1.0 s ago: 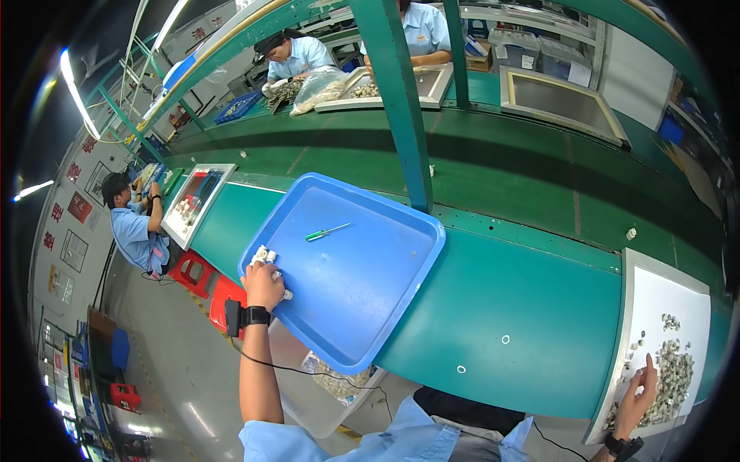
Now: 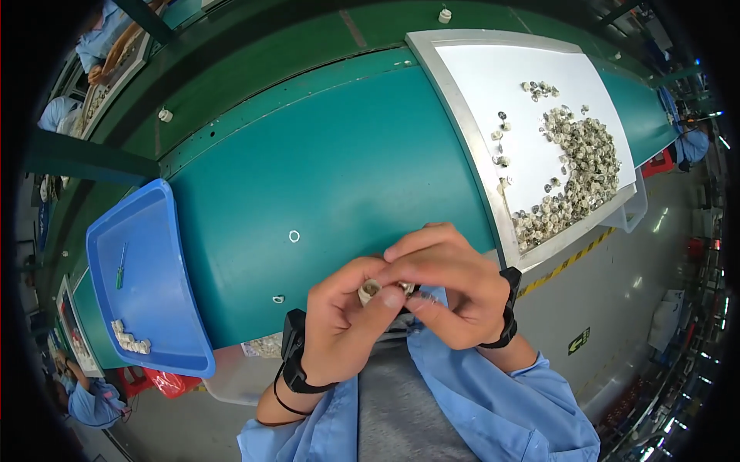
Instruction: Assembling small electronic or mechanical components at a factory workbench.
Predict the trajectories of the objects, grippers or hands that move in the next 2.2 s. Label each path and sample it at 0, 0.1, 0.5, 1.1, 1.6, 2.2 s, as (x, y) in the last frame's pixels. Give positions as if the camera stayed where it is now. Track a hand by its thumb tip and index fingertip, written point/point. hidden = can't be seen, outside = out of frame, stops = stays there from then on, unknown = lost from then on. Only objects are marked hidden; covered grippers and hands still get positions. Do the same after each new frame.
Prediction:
white cylindrical socket housing: (369, 291) (369, 292) (372, 289) (365, 285) (377, 289) (363, 274)
small metal and plastic insert: (407, 288) (406, 287) (402, 286) (410, 276) (386, 285) (372, 272)
left hand: (382, 291)/(403, 273) (386, 288)/(404, 269) (383, 294)/(403, 276) (373, 297)/(385, 266) (369, 297)/(376, 260) (360, 280)/(360, 243)
right hand: (412, 292)/(402, 258) (405, 295)/(399, 273) (418, 285)/(416, 275) (421, 280)/(408, 267) (401, 286)/(388, 274) (386, 287)/(384, 263)

